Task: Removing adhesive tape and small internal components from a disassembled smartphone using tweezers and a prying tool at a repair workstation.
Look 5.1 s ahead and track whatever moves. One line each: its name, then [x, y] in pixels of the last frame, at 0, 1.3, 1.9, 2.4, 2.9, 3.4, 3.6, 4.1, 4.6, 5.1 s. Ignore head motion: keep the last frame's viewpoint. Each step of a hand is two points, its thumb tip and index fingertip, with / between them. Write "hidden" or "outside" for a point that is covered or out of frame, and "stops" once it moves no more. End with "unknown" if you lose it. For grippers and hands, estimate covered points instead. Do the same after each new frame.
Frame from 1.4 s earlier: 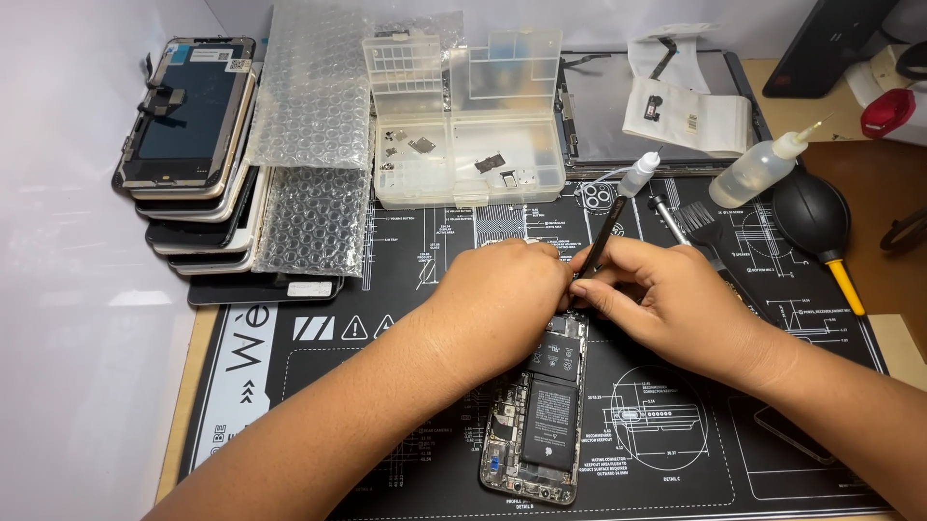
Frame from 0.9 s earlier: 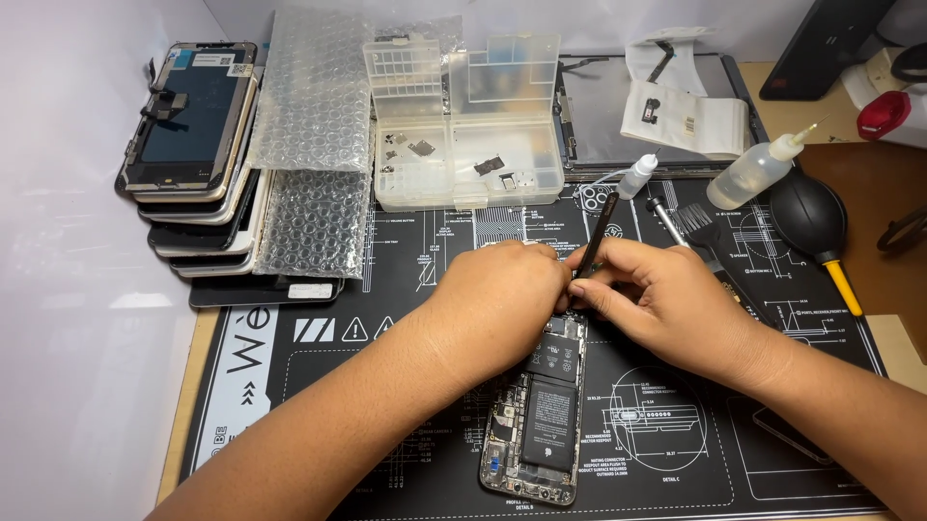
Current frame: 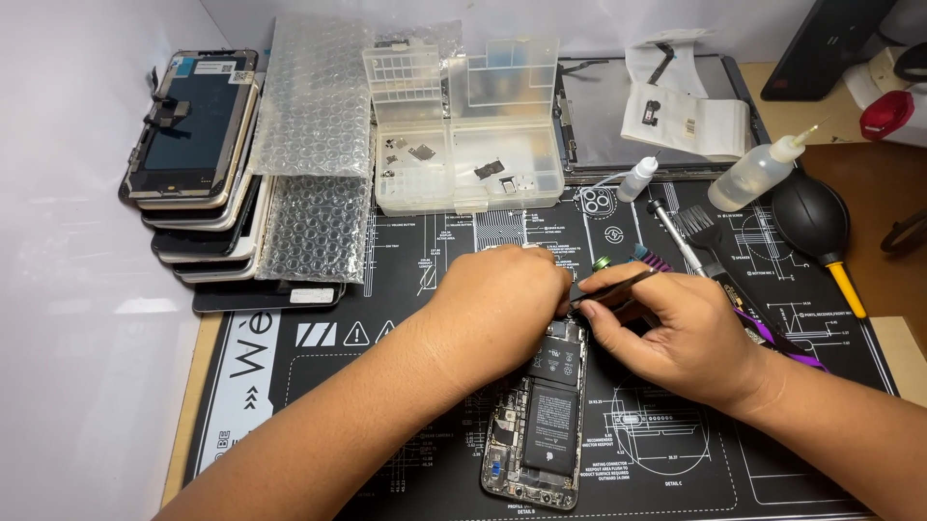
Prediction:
thin black prying tool: [611, 288] [605, 287] [611, 291] [611, 293] [601, 277] [604, 259] [604, 268] [609, 270] [607, 286] [621, 276]
right hand: [591, 305]/[583, 289] [586, 300]/[568, 284] [599, 304]/[581, 293] [593, 300]/[579, 290] [587, 296]/[571, 281] [583, 283]/[569, 267] [583, 296]/[570, 278] [586, 300]/[574, 292] [586, 303]/[579, 301] [579, 295]/[584, 292]

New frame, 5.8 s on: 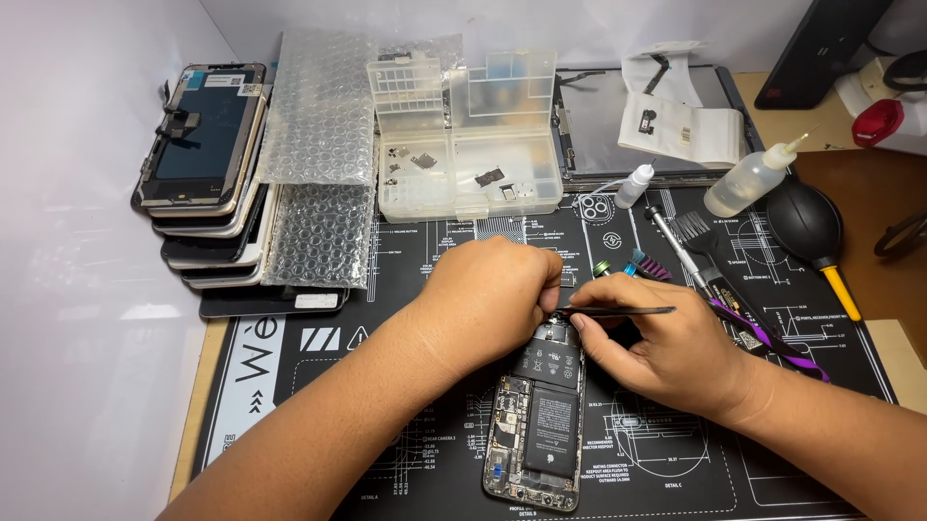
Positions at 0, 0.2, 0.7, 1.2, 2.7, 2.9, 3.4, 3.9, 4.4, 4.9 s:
thin black prying tool: [617, 311] [620, 302] [618, 296] [616, 286] [625, 283] [624, 285] [622, 283] [617, 267] stops
left hand: [534, 303]/[537, 307] [532, 304]/[537, 309] [532, 303]/[537, 310] [537, 302]/[538, 307] [535, 310]/[549, 320] stops
right hand: [576, 312]/[569, 301] [587, 307]/[581, 304] [582, 311]/[582, 306] [587, 310]/[584, 297] [593, 285]/[590, 284] [597, 293]/[590, 292] [595, 296]/[588, 293] [592, 295]/[583, 267] [590, 296]/[585, 284] [582, 292]/[579, 276]

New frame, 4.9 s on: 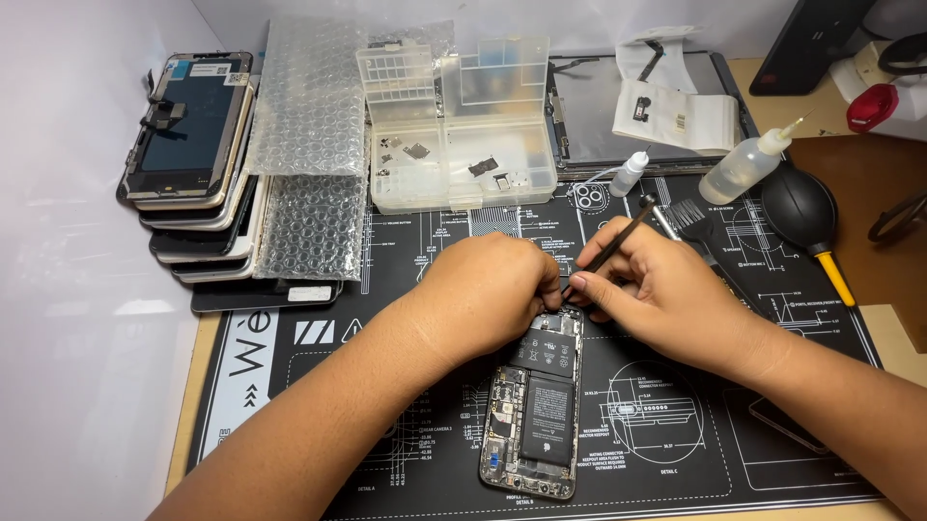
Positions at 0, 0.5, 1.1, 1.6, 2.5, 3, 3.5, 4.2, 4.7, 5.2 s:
thin black prying tool: [610, 250] [619, 267] [617, 283] [605, 244] [600, 240] [613, 269] [616, 263] [601, 239] [605, 271] [606, 268]
right hand: [578, 280]/[575, 264] [588, 292]/[585, 282] [584, 294]/[581, 283] [582, 278]/[573, 247] [577, 278]/[567, 250] [583, 294]/[576, 284] [585, 286]/[576, 278] [578, 277]/[575, 222] [582, 287]/[572, 279] [579, 282]/[571, 275]

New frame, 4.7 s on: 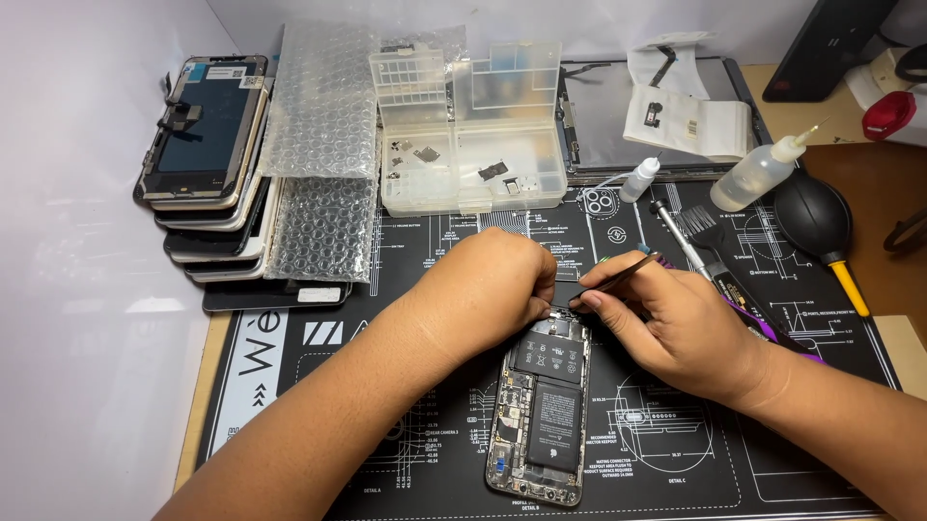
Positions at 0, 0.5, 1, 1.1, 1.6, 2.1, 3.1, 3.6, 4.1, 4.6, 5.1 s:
thin black prying tool: [614, 278] [615, 275] [613, 284] [615, 280] [618, 265] [613, 285] [638, 299] [643, 296] [644, 295] [644, 295] [637, 281]
left hand: [543, 310]/[530, 305] [544, 307]/[528, 310] [544, 305]/[526, 310] [543, 305]/[525, 312] [544, 305]/[528, 311] [541, 306]/[526, 309] [541, 307]/[540, 307] [539, 302]/[547, 319] [546, 301]/[548, 315] [533, 302]/[562, 320] [534, 300]/[561, 320]
right hand: [591, 294]/[581, 285] [587, 289]/[580, 282] [588, 297]/[580, 289] [588, 293]/[580, 287] [590, 282]/[580, 278] [586, 298]/[575, 290] [596, 304]/[593, 304] [601, 300]/[597, 302] [604, 303]/[599, 302] [602, 312]/[599, 306] [596, 304]/[591, 301]

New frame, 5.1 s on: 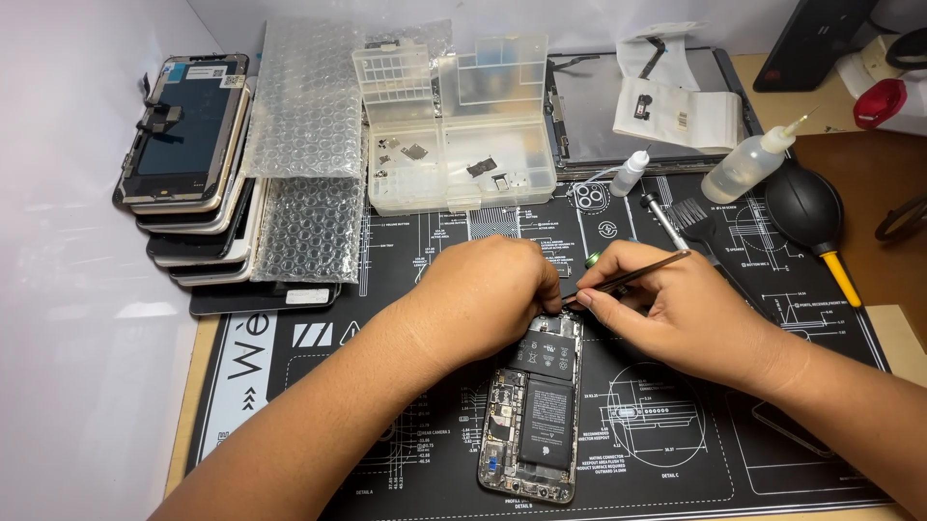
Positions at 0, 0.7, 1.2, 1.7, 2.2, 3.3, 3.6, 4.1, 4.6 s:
thin black prying tool: [627, 276] [616, 279] [613, 252] [613, 277] [615, 273] [599, 241] [605, 252] stops
right hand: [586, 301]/[582, 297] [589, 304]/[580, 298] [581, 284]/[577, 279] [585, 302]/[587, 303] [585, 302]/[585, 298] [573, 292]/[564, 247] [586, 279]/[572, 275] [588, 274]/[590, 246] [591, 276]/[589, 263]

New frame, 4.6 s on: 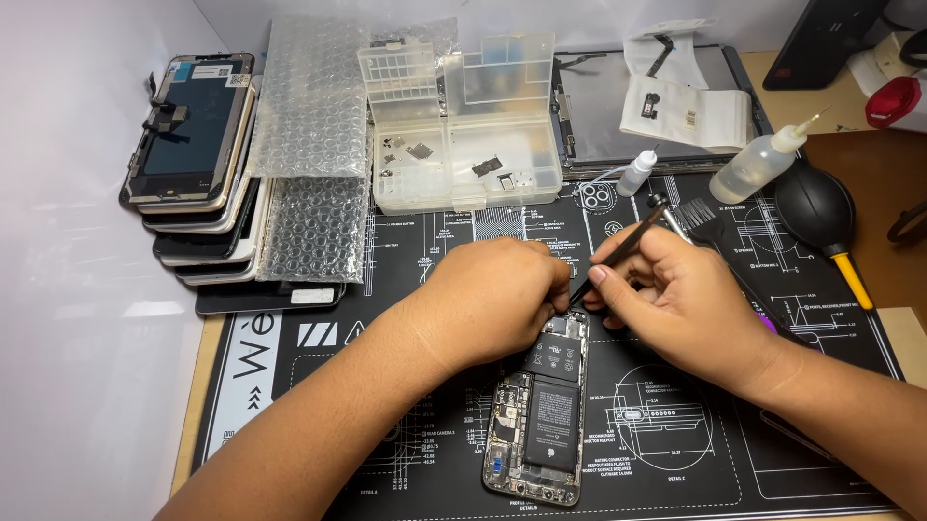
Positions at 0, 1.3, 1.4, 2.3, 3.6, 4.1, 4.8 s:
thin black prying tool: [618, 253] [624, 256] [624, 256] [626, 253] [753, 278] [748, 358] [737, 355]
opened smartphone with exposed battery: [537, 404] [539, 404] [537, 405] [536, 403] [574, 392] [572, 391] [565, 390]
left hand: [539, 301]/[554, 312] [543, 300]/[553, 314] [543, 299]/[552, 310] [522, 300]/[534, 294] [612, 316]/[620, 319] [616, 312]/[620, 315] [611, 305]/[610, 315]
right hand: [597, 277]/[595, 264] [596, 281]/[592, 280] [597, 281]/[594, 282] [599, 274]/[595, 276] [686, 301]/[668, 289] [668, 345]/[691, 324] [645, 342]/[677, 319]

